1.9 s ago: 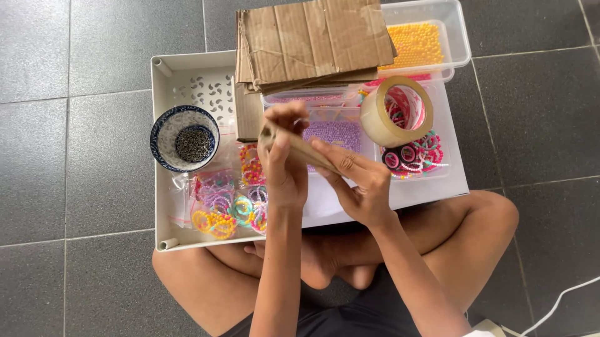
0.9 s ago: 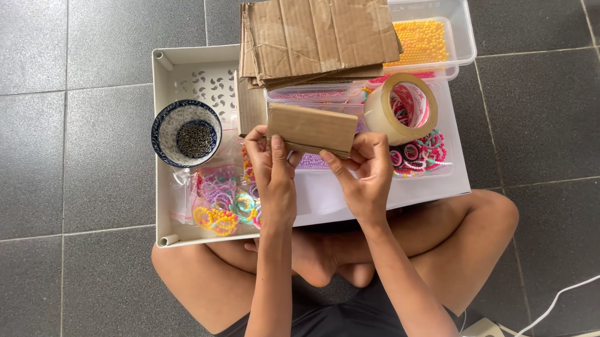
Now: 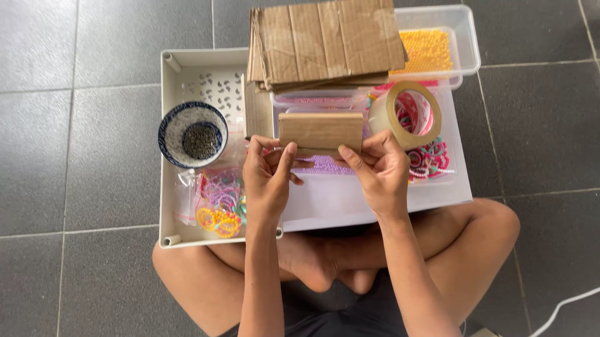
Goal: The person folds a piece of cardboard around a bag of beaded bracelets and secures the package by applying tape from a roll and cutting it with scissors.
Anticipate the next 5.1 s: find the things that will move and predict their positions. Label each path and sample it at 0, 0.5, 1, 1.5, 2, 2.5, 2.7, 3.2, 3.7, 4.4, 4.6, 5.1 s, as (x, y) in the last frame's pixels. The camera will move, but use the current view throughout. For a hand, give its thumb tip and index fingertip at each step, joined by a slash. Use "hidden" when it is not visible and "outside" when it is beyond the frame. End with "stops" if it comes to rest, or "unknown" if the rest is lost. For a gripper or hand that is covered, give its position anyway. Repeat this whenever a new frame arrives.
small folded cardboard wrapper with bracelets: (321, 133) (322, 144) (323, 139) (338, 146) (339, 141) (337, 143) (336, 138) (334, 144) (346, 169) (324, 144) stops
left hand: (292, 145)/(283, 144) (309, 166)/(289, 109) (317, 152)/(298, 131) (339, 158)/(311, 150) (336, 141)/(327, 131) (339, 140)/(342, 96) (337, 138)/(345, 98) (337, 147)/(347, 124) (342, 165)/(364, 143) (341, 135)/(331, 114) (320, 121)/(308, 108) (315, 126)/(299, 119)
right hand: (343, 148)/(357, 151) (343, 164)/(357, 164) (351, 143)/(367, 121) (353, 130)/(352, 160) (355, 132)/(349, 137) (353, 135)/(339, 116) (350, 139)/(342, 117) (345, 149)/(346, 126) (350, 165)/(356, 151) (337, 148)/(341, 133) (339, 150)/(337, 134) (345, 142)/(337, 132)

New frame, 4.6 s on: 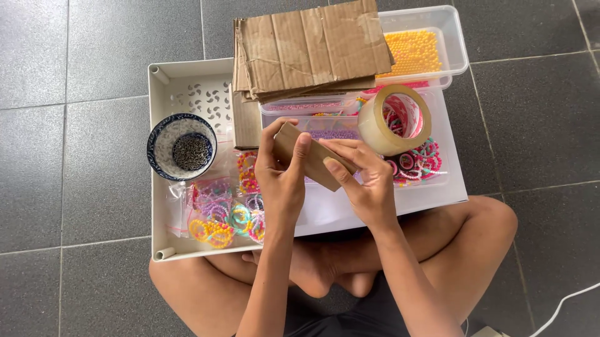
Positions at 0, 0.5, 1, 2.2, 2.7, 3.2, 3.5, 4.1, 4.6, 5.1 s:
small folded cardboard wrapper with bracelets: (314, 157) (316, 154) (312, 152) (311, 152) (311, 157) (302, 160) (307, 169) (291, 157) stops
roll of clear packing tape: (394, 120) (394, 120) (394, 120) (378, 126) (363, 133) (344, 144) (343, 146) (341, 145) (342, 142) (349, 130)
left hand: (305, 131)/(292, 118) (301, 136)/(285, 129) (324, 143)/(271, 107) (325, 151)/(298, 121) (316, 157)/(307, 130) (313, 164)/(289, 119) (298, 145)/(298, 129) (351, 159)/(322, 115) (366, 172)/(364, 161) (353, 167)/(357, 148)
right hand: (326, 159)/(323, 143) (332, 151)/(323, 141) (333, 154)/(328, 149) (354, 158)/(365, 144) (342, 166)/(354, 150) (334, 174)/(347, 155) (330, 175)/(335, 154) (336, 181)/(352, 130) (343, 185)/(381, 115) (381, 201)/(375, 110)

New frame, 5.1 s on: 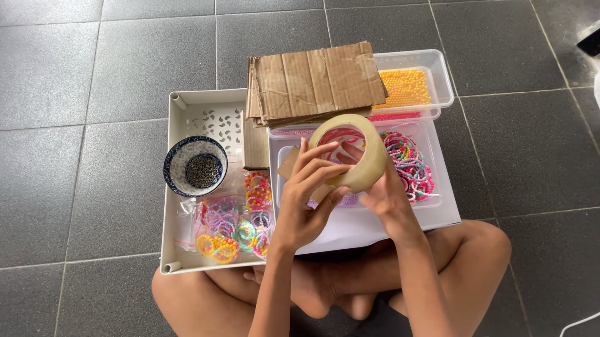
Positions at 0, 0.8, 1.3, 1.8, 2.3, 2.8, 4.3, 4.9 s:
roll of clear packing tape: (347, 153) (337, 165) (325, 183) (334, 169) (341, 164) (349, 155) (333, 159) (338, 151)
left hand: (351, 184)/(353, 168) (325, 173)/(326, 163) (303, 189)/(312, 177) (316, 183)/(318, 155) (304, 174)/(323, 144) (344, 197)/(349, 172) (313, 159)/(331, 152) (313, 161)/(332, 165)
right hand: (376, 214)/(370, 136) (329, 209)/(366, 144) (351, 200)/(349, 159) (328, 225)/(356, 140) (336, 206)/(354, 184) (368, 176)/(359, 169) (325, 199)/(331, 187) (324, 189)/(331, 181)

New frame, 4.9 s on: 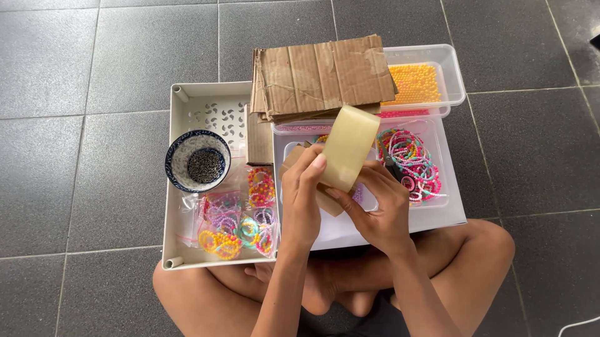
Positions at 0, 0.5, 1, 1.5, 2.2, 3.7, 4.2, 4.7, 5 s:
roll of clear packing tape: (348, 149) (351, 147) (348, 147) (351, 147) (358, 144) (365, 150) (362, 153) (368, 156) (366, 157)
left hand: (322, 160)/(341, 164) (328, 176)/(337, 170) (324, 170)/(335, 164) (328, 181)/(340, 165) (326, 159)/(335, 158) (342, 156)/(345, 151) (345, 157)/(341, 155) (349, 159)/(342, 149) (347, 160)/(348, 155)
right hand: (331, 188)/(340, 180) (333, 184)/(338, 181) (330, 185)/(338, 179) (332, 184)/(336, 175) (347, 180)/(352, 169) (356, 180)/(362, 171) (357, 181)/(364, 171) stops

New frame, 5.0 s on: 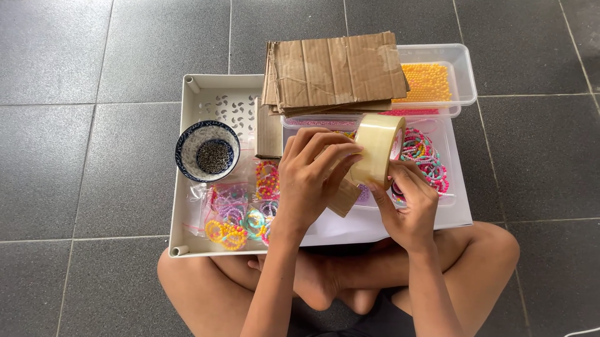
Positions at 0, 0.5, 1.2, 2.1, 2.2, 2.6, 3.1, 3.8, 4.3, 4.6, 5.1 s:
roll of clear packing tape: (378, 151) (382, 150) (388, 151) (380, 155) (380, 158) (383, 163) (385, 169) (397, 159) (390, 168) (391, 168) (396, 164)
left hand: (359, 153)/(361, 148) (368, 149)/(365, 154) (366, 164)/(367, 167) (366, 144)/(371, 145) (367, 142)/(368, 143) (367, 138)/(368, 138) (364, 140)/(367, 138) (359, 138)/(362, 137) (339, 130)/(342, 132) (339, 133)/(344, 134) (330, 133)/(340, 133)
right hand: (370, 179)/(376, 169) (379, 178)/(387, 163) (389, 168)/(394, 145) (374, 168)/(380, 149) (372, 167)/(379, 152) (376, 160)/(381, 149) (381, 171)/(382, 158) (373, 166)/(400, 153) (392, 163)/(391, 155) (386, 159)/(395, 152) (401, 139)/(405, 156)

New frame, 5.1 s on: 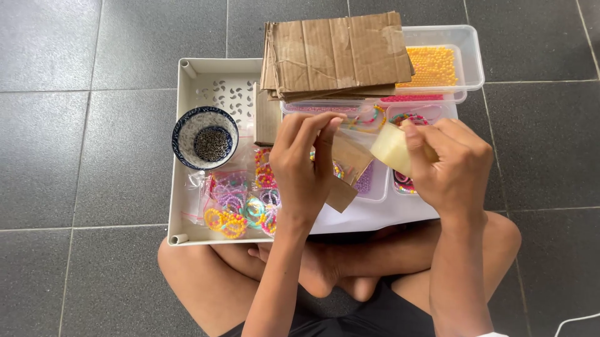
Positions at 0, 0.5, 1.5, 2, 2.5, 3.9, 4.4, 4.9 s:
roll of clear packing tape: (401, 150) (402, 142) (381, 143) (384, 143) (391, 141) (393, 138) (382, 138) (378, 140)
black and pink scissors: hidden hidden hidden hidden hidden (424, 145) (408, 139) (411, 135)
left hand: (333, 116)/(343, 116) (338, 109)/(346, 110) (331, 110)/(337, 106) (334, 119)/(337, 117) (339, 114)/(336, 116) (345, 111)/(347, 108) (335, 113)/(339, 113) (333, 114)/(333, 118)
right hand: (406, 124)/(409, 143) (409, 118)/(409, 134) (356, 157)/(382, 152) (368, 163)/(385, 145) (425, 159)/(430, 154) (423, 168)/(431, 138) (424, 157)/(421, 129) (431, 159)/(423, 117)

